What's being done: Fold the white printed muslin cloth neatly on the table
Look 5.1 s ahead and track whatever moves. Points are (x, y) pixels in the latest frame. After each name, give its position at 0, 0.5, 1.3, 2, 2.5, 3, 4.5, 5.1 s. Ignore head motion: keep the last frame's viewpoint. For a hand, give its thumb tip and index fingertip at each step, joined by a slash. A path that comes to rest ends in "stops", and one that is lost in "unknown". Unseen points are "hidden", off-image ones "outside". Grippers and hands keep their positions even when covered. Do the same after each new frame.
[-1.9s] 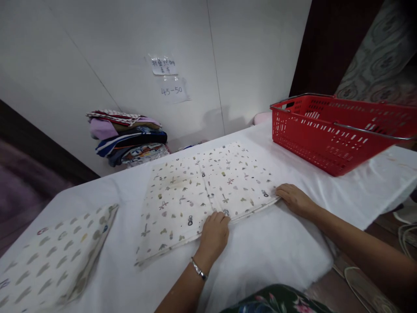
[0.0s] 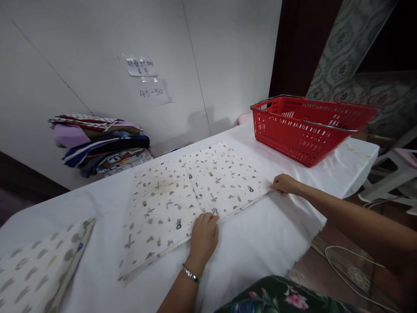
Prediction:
left hand: (213, 225)/(219, 219) (213, 226)/(219, 219) (213, 226)/(220, 220) (213, 226)/(220, 219) (213, 226)/(220, 219) (213, 226)/(220, 219) (219, 227)/(225, 224) (233, 222)/(232, 223)
right hand: (270, 188)/(275, 189) (267, 189)/(276, 191) (268, 185)/(275, 187) (271, 186)/(274, 187) (264, 179)/(266, 177) (267, 186)/(272, 188) (279, 182)/(277, 180) (278, 187)/(276, 187)

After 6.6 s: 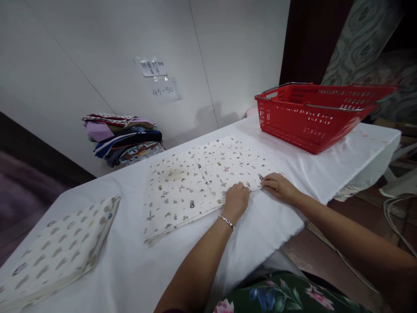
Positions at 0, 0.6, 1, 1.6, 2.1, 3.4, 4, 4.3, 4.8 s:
left hand: (249, 192)/(248, 194) (247, 191)/(247, 194) (242, 183)/(242, 186) (246, 189)/(246, 192) (249, 192)/(248, 195) (249, 190)/(248, 192) (250, 194)/(251, 193) (251, 194)/(251, 195) (247, 194)/(250, 194)
right hand: (266, 187)/(260, 185) (263, 184)/(259, 185) (259, 178)/(256, 179) (262, 181)/(258, 181) (264, 186)/(259, 186) (264, 185)/(260, 185) (267, 186)/(263, 186) (267, 186)/(262, 186) (279, 170)/(274, 170)

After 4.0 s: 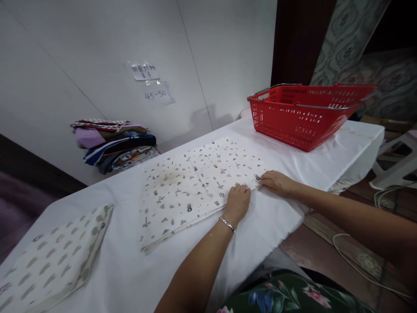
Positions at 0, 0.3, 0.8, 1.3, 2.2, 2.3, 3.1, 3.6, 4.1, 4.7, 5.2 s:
left hand: (247, 194)/(248, 193) (248, 194)/(248, 195) (244, 195)/(247, 194) (245, 195)/(249, 194) (249, 196)/(250, 194) (249, 196)/(250, 195) (249, 194)/(249, 196) (242, 200)/(241, 202) (211, 212)/(213, 213) (218, 217)/(218, 212) (217, 212)/(218, 210)
right hand: (263, 185)/(259, 186) (263, 185)/(259, 185) (274, 169)/(269, 169) (273, 174)/(277, 175) (275, 171)/(274, 167) (274, 171)/(272, 167) (261, 186)/(257, 186) (257, 200)/(247, 190) (257, 199)/(247, 190) unknown

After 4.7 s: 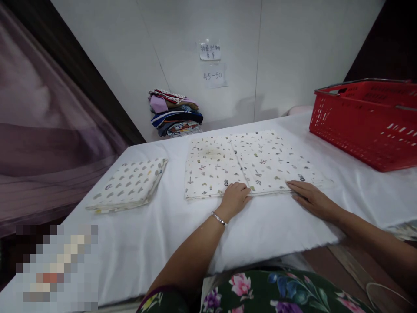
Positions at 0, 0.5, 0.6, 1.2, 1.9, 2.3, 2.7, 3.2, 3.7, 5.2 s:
left hand: (250, 197)/(250, 193) (250, 192)/(252, 191) (249, 192)/(251, 192) (246, 189)/(250, 189) (245, 193)/(252, 189) (246, 191)/(251, 190) (253, 195)/(253, 194) (260, 191)/(258, 192) (256, 190)/(258, 192) (227, 198)/(228, 195)

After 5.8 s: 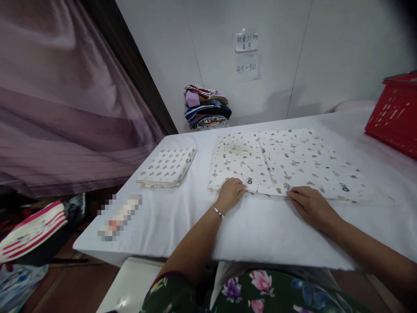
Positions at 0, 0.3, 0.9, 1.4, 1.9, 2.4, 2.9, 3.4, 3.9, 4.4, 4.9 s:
left hand: (244, 190)/(247, 190) (245, 190)/(247, 190) (244, 191)/(249, 191) (246, 191)/(248, 194) (246, 193)/(247, 197) (241, 192)/(243, 191) (239, 192)/(240, 196) (236, 193)/(240, 195) (231, 193)/(234, 194) (221, 192)/(223, 191) (223, 191)/(224, 194)
right hand: (293, 200)/(286, 195) (271, 197)/(264, 194) (266, 192)/(261, 192) (266, 194)/(261, 191) (265, 196)/(261, 192) (265, 196)/(260, 192) (266, 196)/(259, 191) (266, 197)/(259, 193) (248, 197)/(244, 195) stops

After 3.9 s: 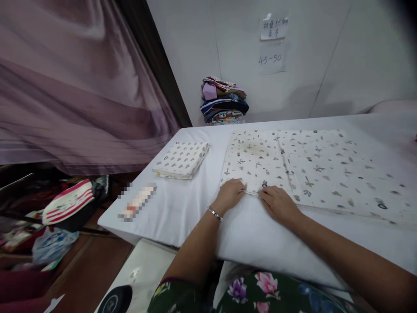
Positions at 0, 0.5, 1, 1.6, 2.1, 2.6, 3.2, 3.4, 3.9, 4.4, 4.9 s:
left hand: (243, 193)/(246, 193) (234, 190)/(236, 189) (235, 189)/(237, 193) (238, 191)/(239, 193) (237, 189)/(236, 192) (237, 191)/(237, 192) (239, 190)/(237, 192) (236, 190)/(235, 193) (233, 194)/(237, 193) (230, 194)/(236, 188) (219, 191)/(220, 187)
right hand: (262, 199)/(257, 196) (263, 200)/(259, 196) (263, 200)/(258, 195) (263, 200)/(258, 195) (263, 200)/(258, 195) (263, 200)/(258, 195) (263, 200)/(258, 195) (263, 200)/(258, 196) (263, 200)/(258, 196) (243, 195)/(240, 193) (244, 196)/(240, 192)

